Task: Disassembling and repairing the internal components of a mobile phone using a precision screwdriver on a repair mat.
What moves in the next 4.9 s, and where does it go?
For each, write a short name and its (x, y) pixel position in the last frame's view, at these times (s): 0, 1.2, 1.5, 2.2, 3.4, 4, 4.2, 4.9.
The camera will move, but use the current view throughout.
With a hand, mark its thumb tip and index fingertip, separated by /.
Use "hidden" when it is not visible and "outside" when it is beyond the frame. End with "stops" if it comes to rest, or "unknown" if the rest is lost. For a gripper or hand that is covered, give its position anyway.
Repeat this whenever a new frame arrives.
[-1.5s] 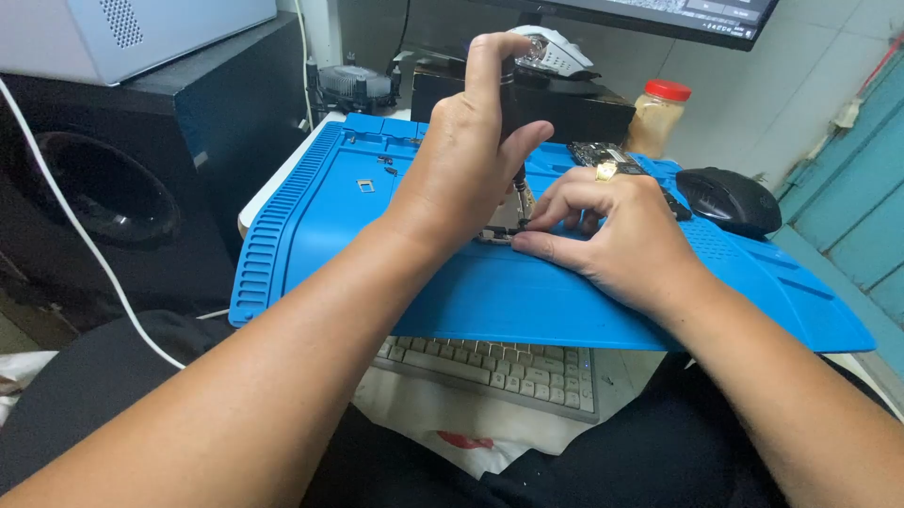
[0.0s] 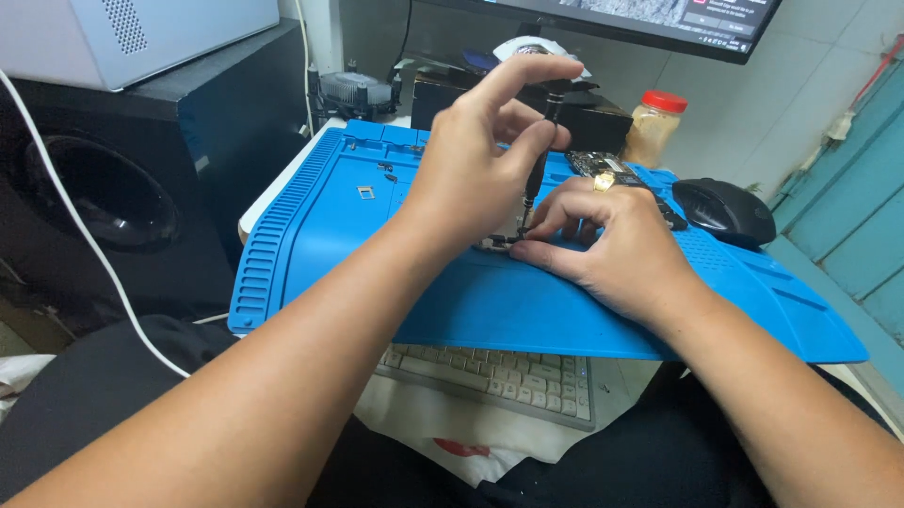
black precision screwdriver: (541, 155) (542, 152) (543, 157) (531, 150) (520, 150) (504, 153) stops
left hand: (537, 133)/(580, 73) (546, 136)/(575, 78) (537, 147)/(586, 82) (536, 165)/(554, 76) (524, 155)/(535, 69) (507, 137)/(474, 82) (513, 136)/(478, 88) (515, 140)/(481, 90)
right hand: (513, 249)/(540, 248) (516, 251)/(538, 251) (516, 250)/(539, 254) (517, 250)/(546, 256) (516, 251)/(547, 255) (522, 234)/(550, 254) (525, 230)/(552, 255) (527, 227)/(557, 254)

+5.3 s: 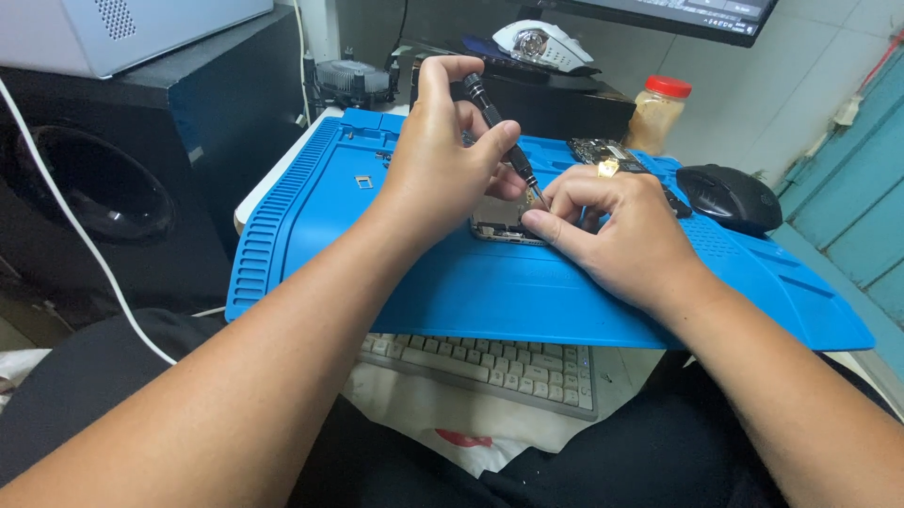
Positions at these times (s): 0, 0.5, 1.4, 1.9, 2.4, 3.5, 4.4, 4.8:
black precision screwdriver: (508, 143) (496, 117) (522, 140) (541, 142) (543, 145) (536, 140) (545, 144) (545, 142)
left hand: (516, 124)/(485, 68) (499, 104)/(475, 25) (528, 132)/(531, 51) (547, 140)/(570, 59) (554, 138)/(575, 58) (546, 154)/(558, 58) (552, 144)/(579, 64) (537, 130)/(582, 61)
right hand: (527, 220)/(559, 245) (519, 239)/(548, 247) (520, 241)/(546, 245) (519, 241)/(544, 245) (525, 243)/(542, 244) stops

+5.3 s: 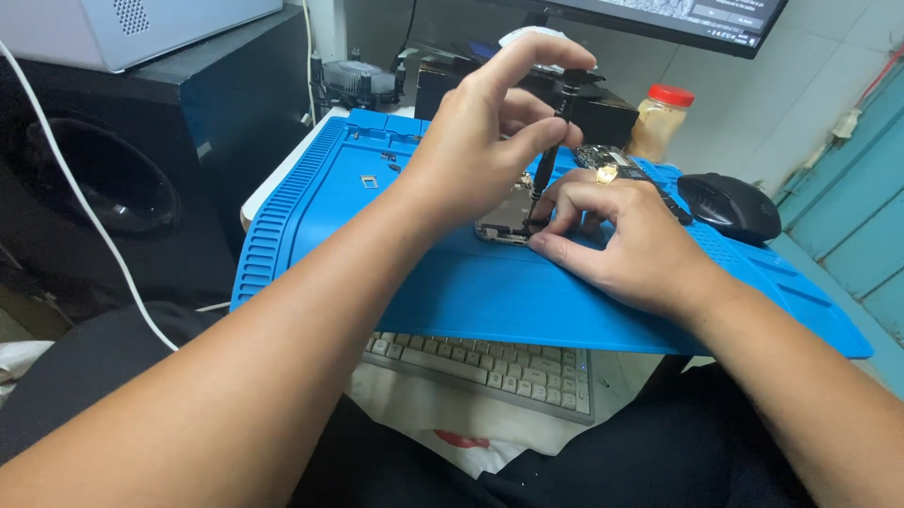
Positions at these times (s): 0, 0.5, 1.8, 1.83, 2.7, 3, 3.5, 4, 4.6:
black precision screwdriver: (551, 147) (544, 147) (549, 146) (551, 146) (409, 84) (384, 113) (373, 114) (503, 135) (504, 143)
left hand: (556, 131)/(588, 69) (567, 120)/(575, 66) (566, 130)/(584, 67) (566, 129)/(587, 67) (418, 58)/(395, 8) (387, 82)/(361, 39) (371, 79)/(349, 37) (486, 104)/(455, 76) (490, 114)/(461, 80)
right hand: (531, 242)/(563, 248) (532, 240)/(556, 251) (534, 241)/(555, 248) (534, 241)/(556, 247) (546, 227)/(541, 230) (549, 222)/(540, 223) (556, 215)/(545, 212) (544, 210)/(546, 209) (549, 206)/(556, 216)

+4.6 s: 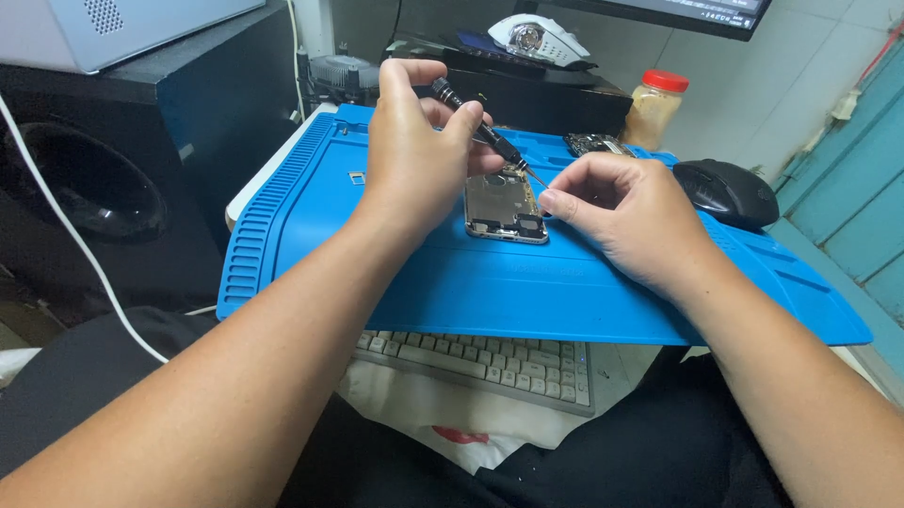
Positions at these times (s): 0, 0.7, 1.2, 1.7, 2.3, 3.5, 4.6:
black precision screwdriver: (492, 134) (495, 128) (537, 134) (549, 143) (511, 126) (510, 132) (559, 147)
left hand: (476, 104)/(445, 71) (481, 98)/(450, 65) (541, 103)/(543, 44) (552, 119)/(567, 58) (508, 82)/(482, 47) (502, 81)/(476, 46) (572, 119)/(583, 64)
right hand: (539, 197)/(546, 208) (537, 205)/(545, 212) (544, 214)/(543, 209) stops

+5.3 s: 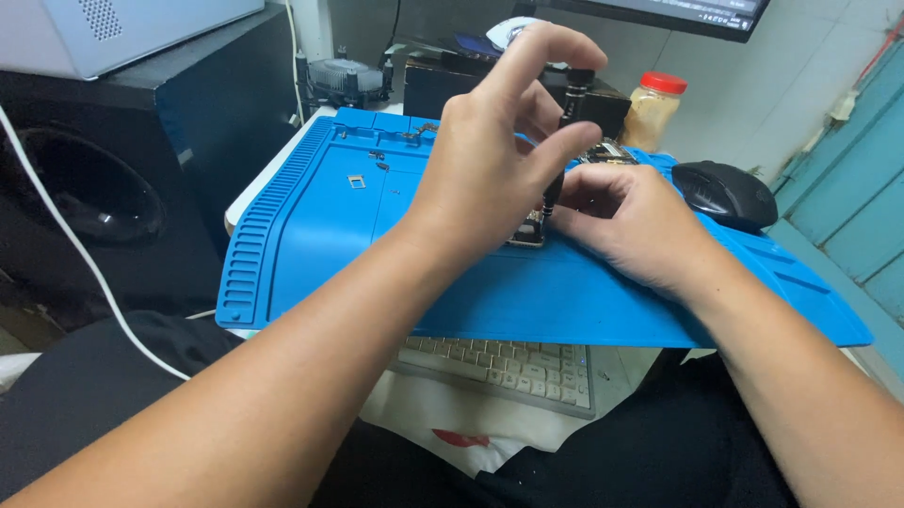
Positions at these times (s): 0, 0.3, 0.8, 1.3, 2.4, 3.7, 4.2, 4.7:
black precision screwdriver: (561, 152) (570, 154) (570, 152) (572, 154) (424, 112) (494, 130) (497, 132) (506, 131)
left hand: (589, 137)/(597, 72) (605, 144)/(614, 76) (595, 127)/(622, 69) (597, 130)/(629, 72) (449, 43)/(422, 37) (493, 98)/(456, 59) (498, 101)/(461, 63) (513, 105)/(482, 54)
right hand: (548, 213)/(547, 218) (551, 214)/(541, 212) (552, 216)/(539, 214) (555, 214)/(547, 218) (544, 208)/(533, 209) (533, 211)/(532, 204) (533, 210)/(539, 216) (534, 211)/(542, 219)

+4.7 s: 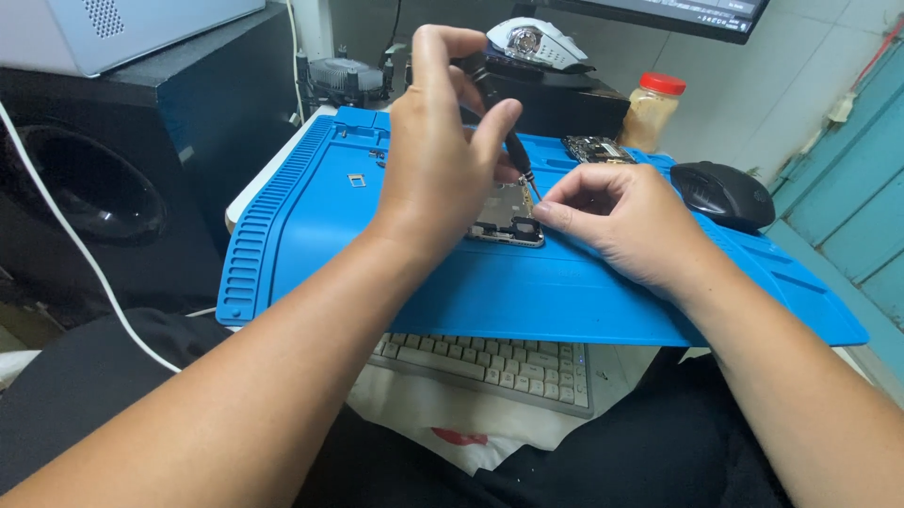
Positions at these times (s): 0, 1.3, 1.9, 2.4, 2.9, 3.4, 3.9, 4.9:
black precision screwdriver: (506, 131) (514, 143) (526, 144) (520, 143) (524, 144) (523, 141) (526, 143) (392, 115)
left hand: (513, 105)/(482, 55) (526, 110)/(534, 60) (547, 116)/(563, 64) (545, 118)/(550, 68) (548, 115)/(561, 60) (528, 112)/(556, 60) (542, 128)/(562, 63) (398, 74)/(362, 38)

